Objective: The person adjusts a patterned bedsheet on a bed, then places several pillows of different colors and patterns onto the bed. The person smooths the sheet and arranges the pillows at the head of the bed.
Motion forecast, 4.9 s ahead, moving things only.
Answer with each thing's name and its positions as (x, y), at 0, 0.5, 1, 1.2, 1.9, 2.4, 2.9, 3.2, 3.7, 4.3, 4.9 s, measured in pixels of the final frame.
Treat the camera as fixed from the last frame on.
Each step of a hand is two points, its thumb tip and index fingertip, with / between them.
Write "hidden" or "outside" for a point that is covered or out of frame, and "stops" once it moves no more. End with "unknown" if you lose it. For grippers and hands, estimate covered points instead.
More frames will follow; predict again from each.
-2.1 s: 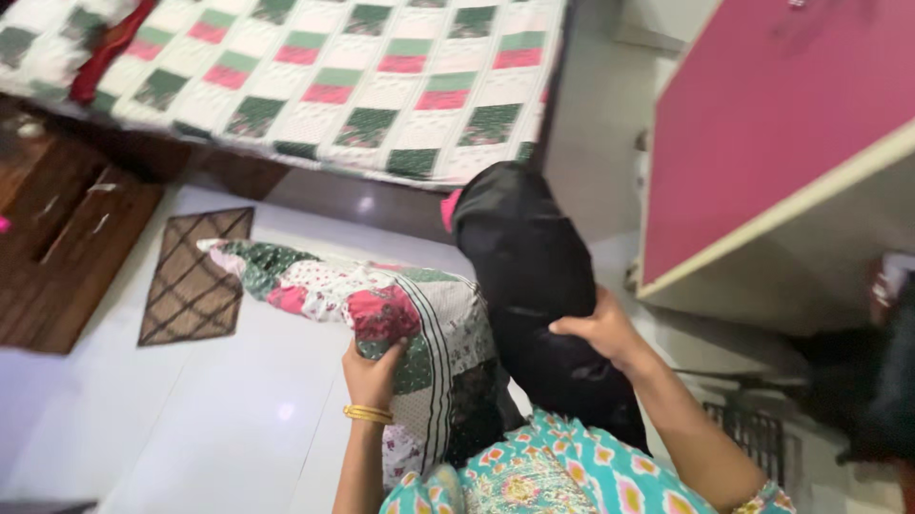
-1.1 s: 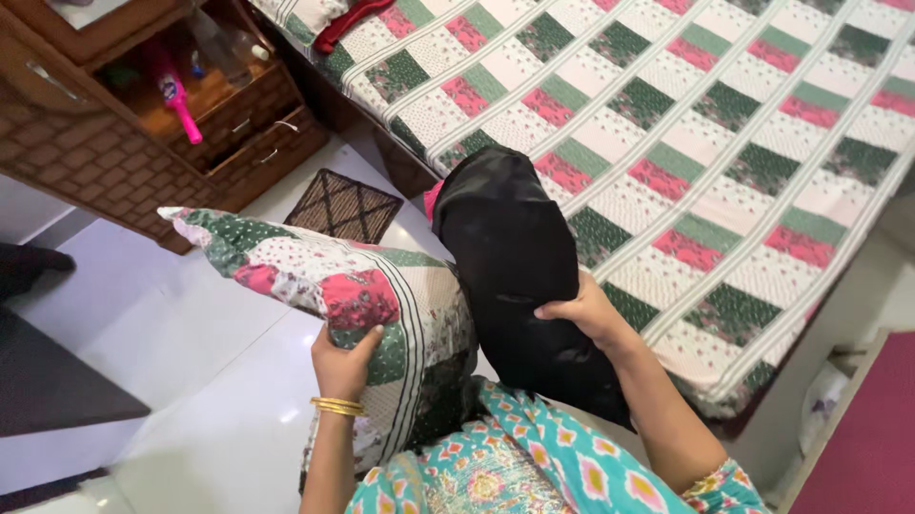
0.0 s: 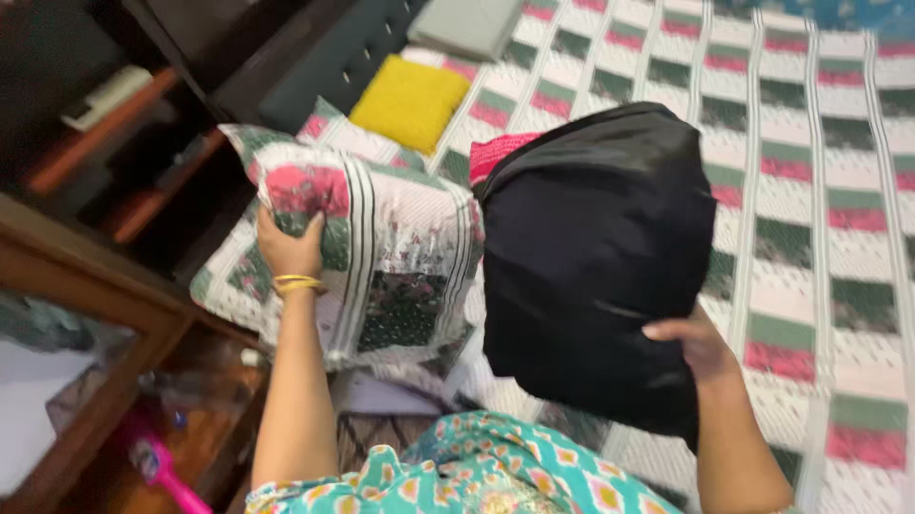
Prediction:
black satin cushion: (593, 264) (298, 144) (201, 94) (224, 121) (291, 160) (319, 150) (311, 16) (307, 5) stops
patchwork patterned pillow: (375, 250) (180, 90) (180, 90) (180, 90) (180, 90) (180, 90) (180, 90) (289, 137) (264, 102) (331, 161) (377, 50)
left hand: (327, 221)/(282, 201) (321, 162)/(314, 139) (351, 194)/(350, 128) (362, 186)/(374, 189) (329, 153)/(339, 146) (360, 181)/(369, 184) (329, 95)/(343, 105) (318, 165)/(300, 163) (263, 178)/(280, 178) (315, 161)/(324, 154) outside/(326, 5)
right hand: (657, 339)/(638, 294) (495, 245)/(516, 201) (379, 167)/(381, 166) (367, 175)/(378, 171) (441, 224)/(443, 236) (449, 206)/(476, 195) (438, 208)/(456, 203) (412, 228)/(439, 216) (385, 184)/(396, 165) (426, 204)/(449, 190) (459, 13)/outside

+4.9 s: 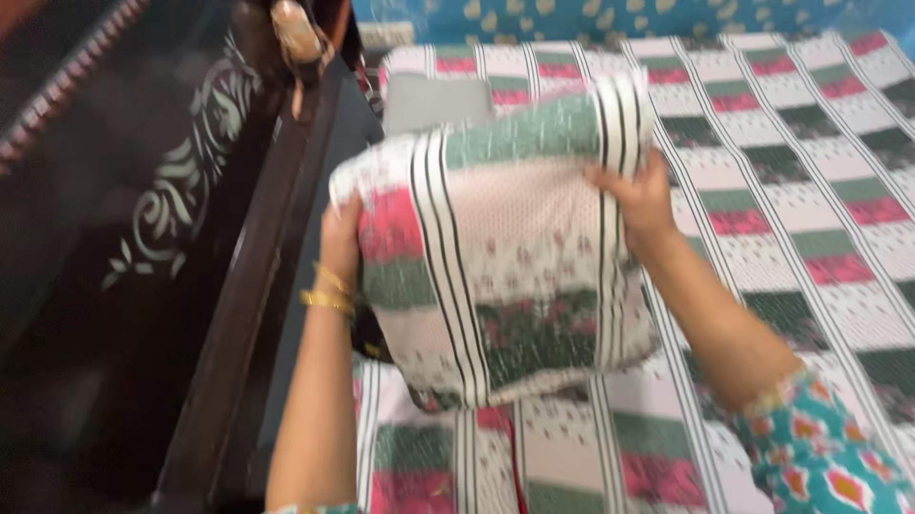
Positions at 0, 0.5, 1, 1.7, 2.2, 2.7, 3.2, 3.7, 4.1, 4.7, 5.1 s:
black satin cushion: (369, 336) (436, 288) (445, 256) stops
patchwork patterned pillow: (493, 250) (449, 95) (449, 95) (449, 95) (449, 95) (449, 95) hidden hidden hidden hidden hidden
left hand: (354, 194)/(366, 198) (439, 379)/(406, 329) (440, 377)/(411, 355) (467, 433)/(468, 414) (559, 476)/(560, 453) outside outside outside outside outside outside
right hand: (595, 178)/(609, 146) (519, 240)/(523, 221) (508, 342)/(506, 332) (577, 408)/(572, 442) (787, 502)/outside outside outside outside outside unknown

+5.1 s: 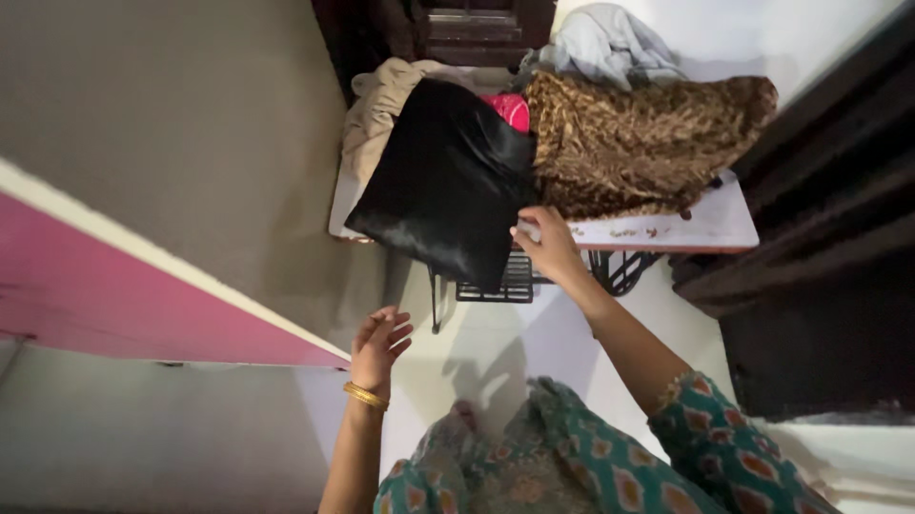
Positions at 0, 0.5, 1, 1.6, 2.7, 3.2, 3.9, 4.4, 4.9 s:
black satin cushion: (446, 178) (430, 193) (411, 269) outside outside outside outside outside hidden
left hand: (389, 321)/(396, 313) (392, 306)/(392, 299) (463, 315)/(394, 311) outside outside outside outside unknown
right hand: (516, 233)/(526, 216) (496, 174)/(501, 165) (436, 278)/(453, 267) outside outside outside outside outside unknown

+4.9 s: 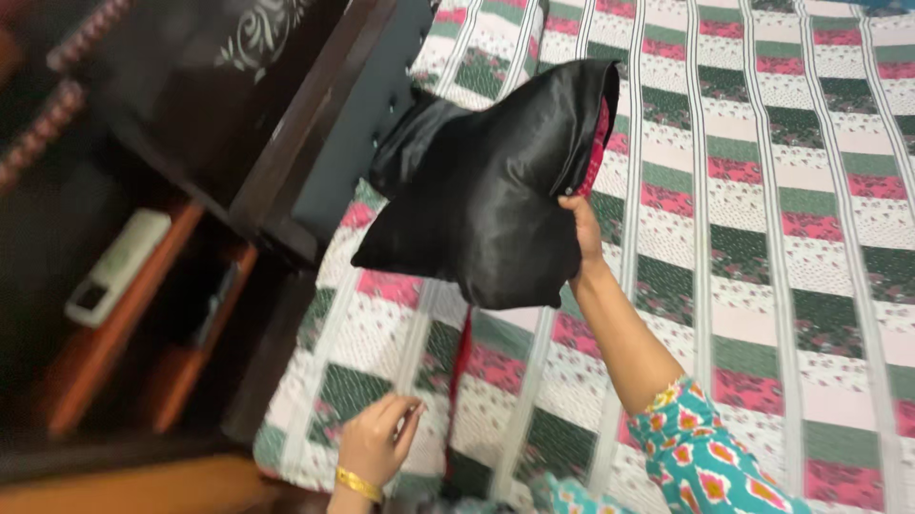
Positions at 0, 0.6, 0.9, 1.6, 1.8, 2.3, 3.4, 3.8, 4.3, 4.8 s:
black satin cushion: (493, 193) (430, 136) (430, 136) hidden hidden hidden hidden hidden hidden hidden
patchwork patterned bedsheet: (736, 214) (736, 214) (736, 214) (736, 214) (736, 214) (596, 295) (652, 312) (676, 316) (698, 321) (706, 310)
left hand: (415, 414)/(413, 408) (441, 331)/(439, 327) (515, 350)/(515, 343) (655, 466)/(649, 453) (657, 496)/(653, 475) outside/(668, 491) (757, 494)/(741, 443) (777, 502)/(757, 458) outside/(869, 475) outside/(874, 476)
right hand: (565, 199)/(539, 194) (535, 291)/(533, 283) (573, 343)/(575, 338) (688, 489)/(688, 471) (703, 501)/(707, 472) (703, 463)/(712, 443) (786, 491)/(794, 468) outside outside outside

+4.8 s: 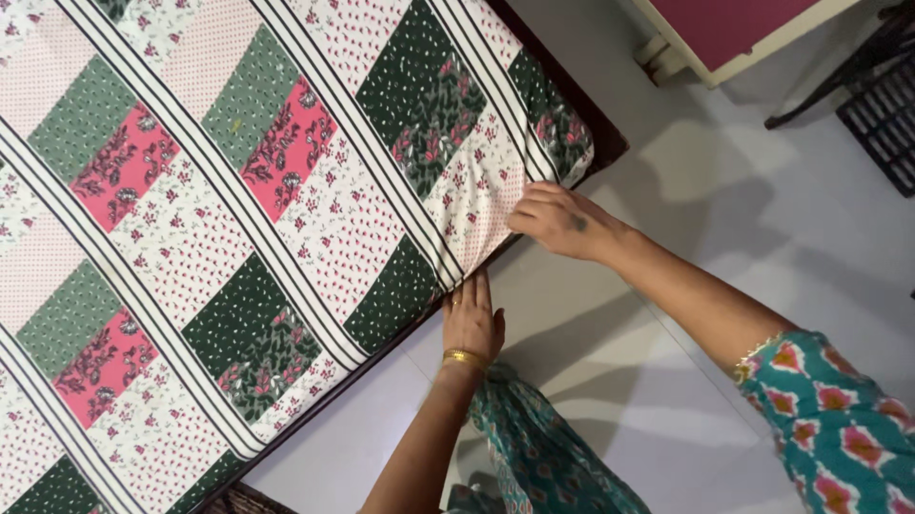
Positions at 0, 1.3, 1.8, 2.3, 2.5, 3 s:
patchwork patterned bedsheet: (243, 207) (272, 176) (271, 184) (287, 164) (296, 118) outside
left hand: (500, 310)/(477, 264) (505, 303)/(473, 265) (472, 291)/(476, 280) (495, 262)/(499, 233) (520, 265)/(528, 201) (516, 282)/(537, 209)
right hand: (523, 226)/(513, 222) (518, 246)/(524, 217) (579, 153)/(589, 154) (577, 166)/(578, 164) (580, 175)/(581, 172) (568, 190)/(561, 188)

